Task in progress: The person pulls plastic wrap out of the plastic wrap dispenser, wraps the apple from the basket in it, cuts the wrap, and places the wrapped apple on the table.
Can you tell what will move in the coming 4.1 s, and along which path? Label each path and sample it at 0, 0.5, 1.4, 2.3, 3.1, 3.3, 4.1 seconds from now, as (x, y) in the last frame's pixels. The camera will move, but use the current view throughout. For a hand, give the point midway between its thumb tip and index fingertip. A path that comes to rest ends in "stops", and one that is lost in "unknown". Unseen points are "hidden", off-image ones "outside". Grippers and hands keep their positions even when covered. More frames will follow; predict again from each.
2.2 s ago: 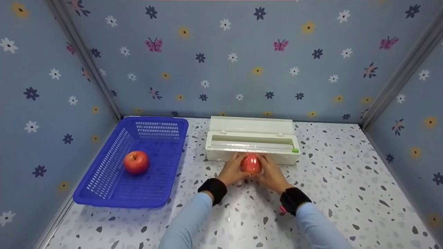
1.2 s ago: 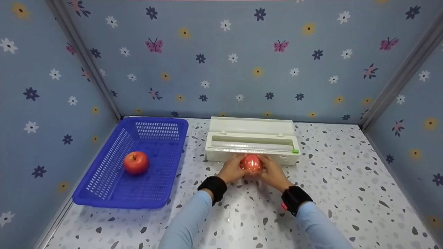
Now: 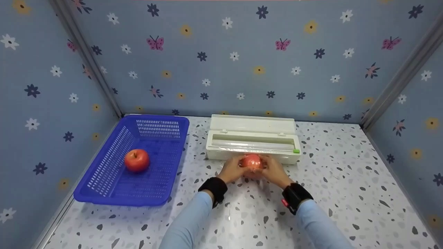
left hand: (247, 159) (246, 159) (249, 157) (249, 159) (250, 160) (253, 160) (257, 163)
right hand: (251, 159) (251, 159) (249, 158) (250, 157) (283, 145) (283, 148) (284, 149)

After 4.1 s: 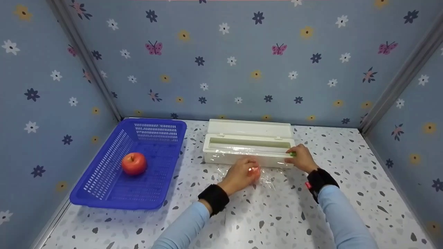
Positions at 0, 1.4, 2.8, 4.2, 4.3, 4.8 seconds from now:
clear plastic wrap sheet: (251, 166) (245, 154) stops
left hand: (253, 167) (290, 155) (287, 152) (275, 150) stops

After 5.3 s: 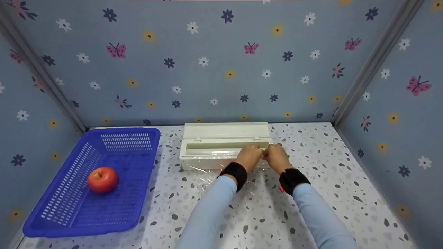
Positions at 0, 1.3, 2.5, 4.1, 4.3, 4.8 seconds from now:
left hand: (253, 151) (250, 151) (227, 153) (198, 152) (198, 150) (195, 148)

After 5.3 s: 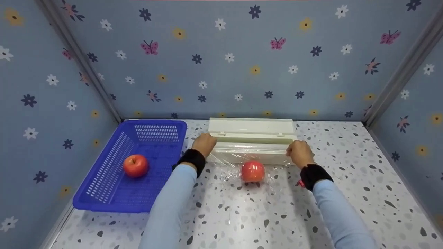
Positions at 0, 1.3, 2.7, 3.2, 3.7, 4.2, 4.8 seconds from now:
red apple: (253, 172) (253, 172) (254, 189) (254, 189) (253, 190) (251, 199) (252, 205)
clear plastic wrap sheet: (251, 167) (251, 167) (244, 189) (247, 192) (249, 192) (240, 203) (239, 208)
left hand: (206, 139) (204, 141) (255, 184) (254, 182) (251, 180) (246, 178) (239, 182)
right hand: (283, 149) (283, 149) (283, 154) (263, 174) (252, 182) (253, 191) (253, 199)

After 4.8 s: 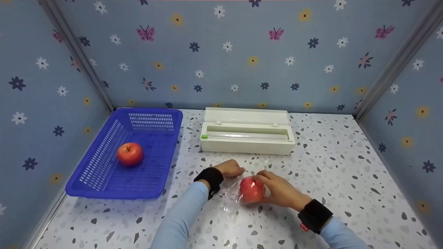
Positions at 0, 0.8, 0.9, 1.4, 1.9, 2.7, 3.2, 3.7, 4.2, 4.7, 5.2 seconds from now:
red apple: (252, 190) (249, 186) (249, 184) (248, 180) (250, 178) (248, 170) (249, 169) (247, 169) (248, 170) (252, 167) (253, 168)
clear plastic wrap sheet: (244, 190) (242, 185) (243, 183) (243, 178) (248, 176) (248, 170) (248, 169) (241, 168) stops
left hand: (235, 170) (237, 161) (237, 161) (241, 159) (243, 175) (241, 166) (242, 166) (232, 161) (219, 160) (212, 157) (214, 155)
right hand: (248, 187) (247, 181) (246, 179) (243, 172) (246, 168) (244, 167) (243, 166) (243, 165) (242, 165) (246, 165) (247, 165)

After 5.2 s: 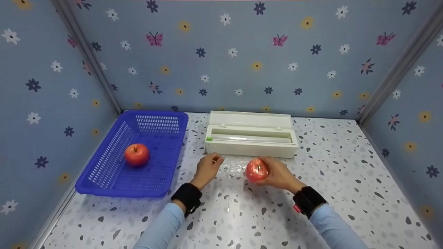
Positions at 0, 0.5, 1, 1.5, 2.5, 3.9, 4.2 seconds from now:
left hand: (219, 156) (223, 162) (225, 165) (225, 158) (226, 158) (226, 150) (225, 154)

